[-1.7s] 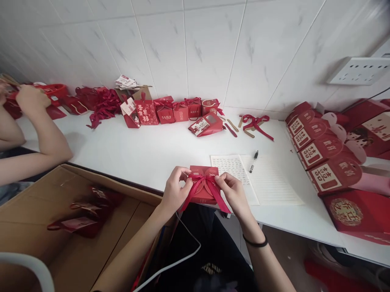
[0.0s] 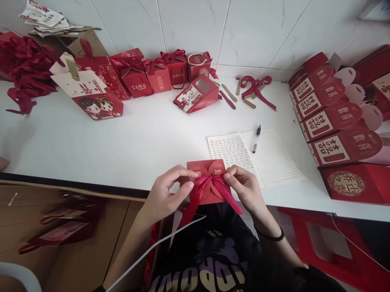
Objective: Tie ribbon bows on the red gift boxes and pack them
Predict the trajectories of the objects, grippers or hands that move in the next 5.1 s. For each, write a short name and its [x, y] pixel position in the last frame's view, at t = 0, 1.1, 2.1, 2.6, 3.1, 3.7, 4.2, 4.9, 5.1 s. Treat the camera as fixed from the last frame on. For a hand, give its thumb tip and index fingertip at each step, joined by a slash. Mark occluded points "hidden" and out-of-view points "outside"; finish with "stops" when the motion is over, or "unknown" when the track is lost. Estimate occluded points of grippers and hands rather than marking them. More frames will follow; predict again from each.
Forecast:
left hand: [190, 181]/[198, 177] [199, 186]/[202, 183] [195, 180]/[193, 189] [194, 182]/[192, 191] [195, 181]/[190, 190] [205, 190]/[188, 198] [200, 178]/[186, 192] [193, 180]/[184, 195] [193, 179]/[183, 195]
right hand: [224, 173]/[230, 184] [208, 179]/[203, 175] [207, 179]/[207, 179] [206, 181]/[204, 181] [205, 180]/[202, 182] [204, 184]/[203, 183] [230, 174]/[238, 190] [225, 174]/[234, 186] [225, 173]/[235, 185]

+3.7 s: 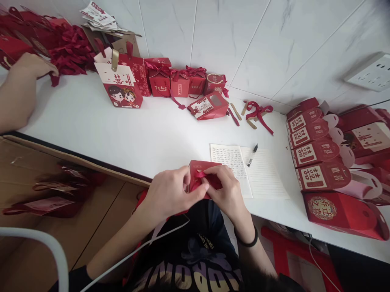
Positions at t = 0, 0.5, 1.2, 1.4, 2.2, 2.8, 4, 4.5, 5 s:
small red gift box with ribbon bow: [204, 179] [207, 180] [206, 182] [207, 181] [209, 182] stops
left hand: [204, 183]/[187, 187] [201, 171]/[186, 182] [195, 173]/[184, 185] [194, 173]/[182, 185] [205, 171]/[202, 173] [209, 177]/[208, 179] [208, 178]/[211, 178] stops
right hand: [203, 178]/[203, 176] [227, 174]/[231, 191] [223, 173]/[228, 186] [223, 173]/[229, 186] [232, 188]/[234, 200] [225, 194]/[231, 206] [176, 205]/[171, 218] [188, 205]/[178, 221] [198, 214]/[199, 236]

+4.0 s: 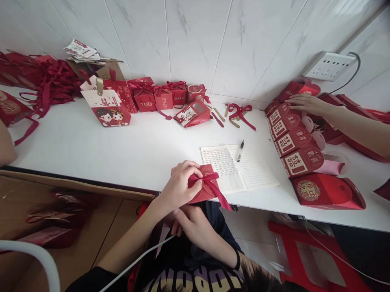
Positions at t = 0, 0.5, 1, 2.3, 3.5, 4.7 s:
left hand: [198, 180]/[202, 179] [199, 180]/[202, 180] [200, 182]/[201, 182] [190, 177]/[191, 176] [191, 177]/[191, 177] [200, 175]/[194, 184]
right hand: [171, 210]/[169, 224] [182, 208]/[176, 226] [194, 216]/[197, 238] [216, 174]/[217, 183] stops

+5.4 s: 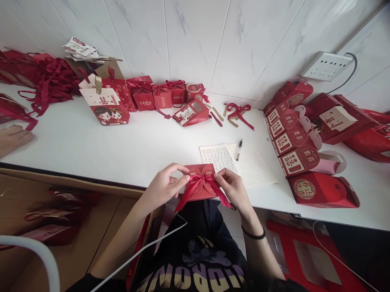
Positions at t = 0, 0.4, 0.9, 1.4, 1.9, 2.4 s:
left hand: [190, 177]/[188, 176] [193, 171]/[192, 178] [191, 174]/[186, 185] [192, 177]/[183, 186] [189, 179]/[186, 188] [190, 174]/[182, 186]

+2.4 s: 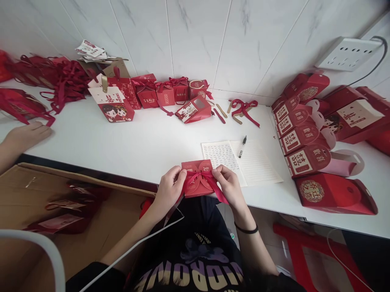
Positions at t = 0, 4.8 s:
small red gift box with ribbon bow: [197, 178] [109, 255]
left hand: [185, 170]/[178, 182] [73, 261]/[104, 246]
right hand: [213, 168]/[217, 179] outside/[108, 286]

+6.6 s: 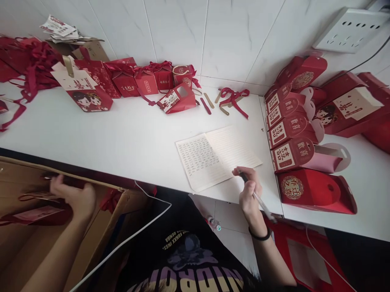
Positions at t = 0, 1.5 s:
black and clear pen: [255, 195] [218, 168]
left hand: [93, 181]/[65, 173] [196, 150]/[197, 143]
right hand: [252, 180]/[237, 170] [202, 166]/[210, 173]

